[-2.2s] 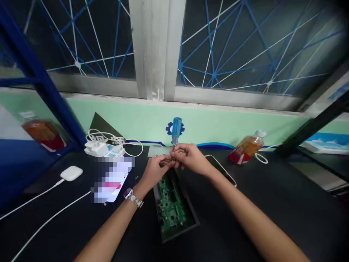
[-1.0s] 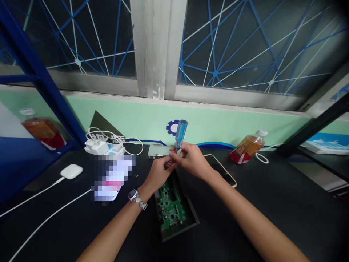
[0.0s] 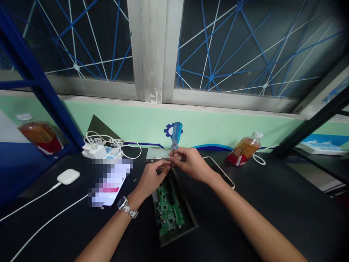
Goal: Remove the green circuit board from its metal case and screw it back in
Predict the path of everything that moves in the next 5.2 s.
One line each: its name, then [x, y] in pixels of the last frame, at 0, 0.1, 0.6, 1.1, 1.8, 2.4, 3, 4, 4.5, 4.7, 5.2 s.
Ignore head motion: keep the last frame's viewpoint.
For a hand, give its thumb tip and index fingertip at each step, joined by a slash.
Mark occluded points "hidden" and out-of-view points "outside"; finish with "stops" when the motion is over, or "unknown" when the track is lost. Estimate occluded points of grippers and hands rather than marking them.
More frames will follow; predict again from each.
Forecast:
blue-handled screwdriver: [175, 145] [176, 145] [198, 143] [207, 163] [205, 165] [205, 164] [207, 164] [208, 165] [209, 166] [212, 165] [208, 164]
small screw: hidden hidden hidden hidden hidden hidden hidden [166, 177] [166, 173] [162, 171] hidden
left hand: [170, 168]/[174, 165] [168, 167]/[171, 166] [163, 169]/[166, 167] [161, 183]/[164, 178] [164, 182]/[165, 182] [164, 182]/[167, 180] [164, 183]/[166, 183] [164, 179]/[164, 182] [163, 175]/[164, 175] [157, 172]/[159, 173] [134, 180]/[136, 182]
right hand: [172, 159]/[170, 159] [174, 160]/[170, 157] [183, 155]/[182, 158] [194, 166]/[194, 169] [192, 166]/[193, 169] [193, 166]/[193, 169] [193, 167]/[193, 169] [195, 166]/[195, 168] [194, 166]/[193, 169] [197, 163]/[197, 167] [195, 165]/[194, 169]

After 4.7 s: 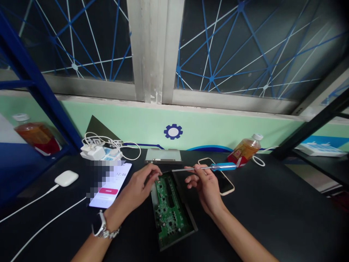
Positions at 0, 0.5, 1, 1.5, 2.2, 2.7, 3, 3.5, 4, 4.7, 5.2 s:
blue-handled screwdriver: [212, 167] [208, 166] [208, 166] [207, 166] [191, 148] [175, 145] [173, 146] stops
open metal case: [172, 211] [172, 211] [172, 211] [172, 211] [182, 209] stops
left hand: [156, 174]/[159, 175] [133, 181]/[136, 183] [137, 183]/[142, 179] [142, 179]/[144, 175] [165, 174]/[171, 174] [168, 172]/[172, 169] [167, 172]/[171, 169] [168, 173]/[171, 171] stops
right hand: [197, 166]/[197, 169] [195, 167]/[194, 171] [193, 169]/[194, 172] [192, 171]/[192, 174] [176, 163]/[178, 165] [168, 159]/[170, 165] [166, 160]/[169, 164] [167, 162]/[168, 166] [167, 163]/[167, 166] [165, 151]/[177, 157] [166, 152]/[173, 155]

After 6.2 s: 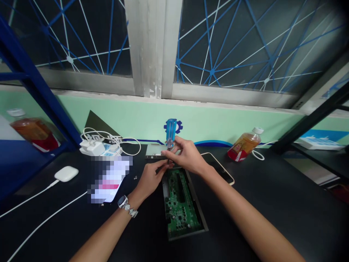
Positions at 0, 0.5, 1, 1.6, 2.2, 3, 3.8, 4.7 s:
right hand: [163, 154]/[168, 151] [166, 154]/[167, 159] [165, 155]/[167, 154] [169, 154]/[167, 156] [166, 157]/[168, 153] [167, 157]/[172, 155] [166, 156]/[169, 157] [167, 158]/[170, 159]

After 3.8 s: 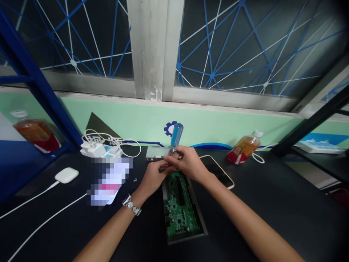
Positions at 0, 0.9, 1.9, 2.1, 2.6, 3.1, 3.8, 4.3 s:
blue-handled screwdriver: [174, 146] [172, 146] [202, 144] [210, 158] [209, 162] [208, 165] [209, 166] [212, 168]
left hand: [174, 168]/[177, 165] [174, 169]/[175, 166] [161, 177]/[162, 172] [163, 182]/[165, 179] [165, 182]/[168, 183] [165, 181]/[167, 181] [165, 180]/[167, 182] [158, 176]/[160, 178]
right hand: [167, 158]/[169, 159] [167, 161]/[171, 161] [189, 153]/[187, 156] [192, 166]/[197, 164] [192, 168]/[197, 168] [193, 169]/[196, 168] [191, 168]/[196, 171] [193, 167]/[196, 173]

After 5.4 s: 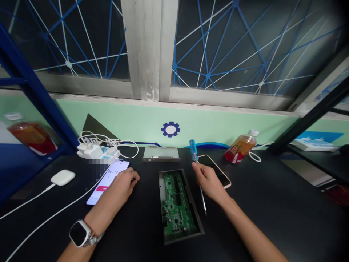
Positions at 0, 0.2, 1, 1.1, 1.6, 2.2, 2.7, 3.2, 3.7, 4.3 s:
blue-handled screwdriver: [196, 164] [195, 176] [185, 164] stops
green circuit board: [177, 206] [177, 206] [171, 199] [171, 200] [162, 203] [155, 201] [163, 178] [166, 181] [164, 179] [163, 175]
open metal case: [179, 207] [179, 207] [175, 204] [175, 204] [171, 215] stops
left hand: [135, 179]/[138, 182] [143, 175]/[147, 174] [165, 168]/[167, 169] [165, 167]/[166, 169] [157, 162]/[164, 166] [147, 154]/[155, 152] [164, 169]/[168, 161] [163, 168]/[164, 158] [154, 171]/[156, 156] [152, 165]/[151, 173]
right hand: [193, 165]/[200, 179] [192, 175]/[198, 187] [175, 191]/[178, 192] [175, 190]/[178, 192] [168, 192]/[171, 193] [160, 188]/[165, 193] [168, 176]/[168, 182] [169, 181]/[175, 181] [175, 174]/[169, 174] [175, 174]/[171, 170]

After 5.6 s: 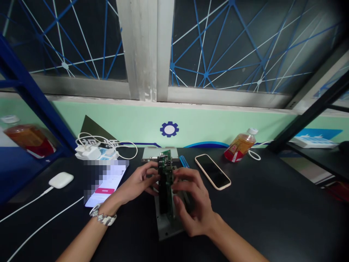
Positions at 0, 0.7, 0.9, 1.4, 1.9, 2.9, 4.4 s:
green circuit board: [166, 183] [167, 175] [166, 176] [167, 180] [167, 179] [166, 178] [151, 187]
left hand: [161, 177]/[162, 169] [155, 167]/[154, 167] [155, 168]/[153, 170] [162, 173]/[169, 164] [162, 171]/[166, 158] [159, 164]/[163, 169] [161, 176]/[164, 159]
right hand: [179, 201]/[173, 189] [177, 173]/[181, 182] [176, 172]/[180, 182] [174, 172]/[179, 183] [170, 177]/[164, 179] [166, 190]/[170, 190] [165, 186]/[168, 178]

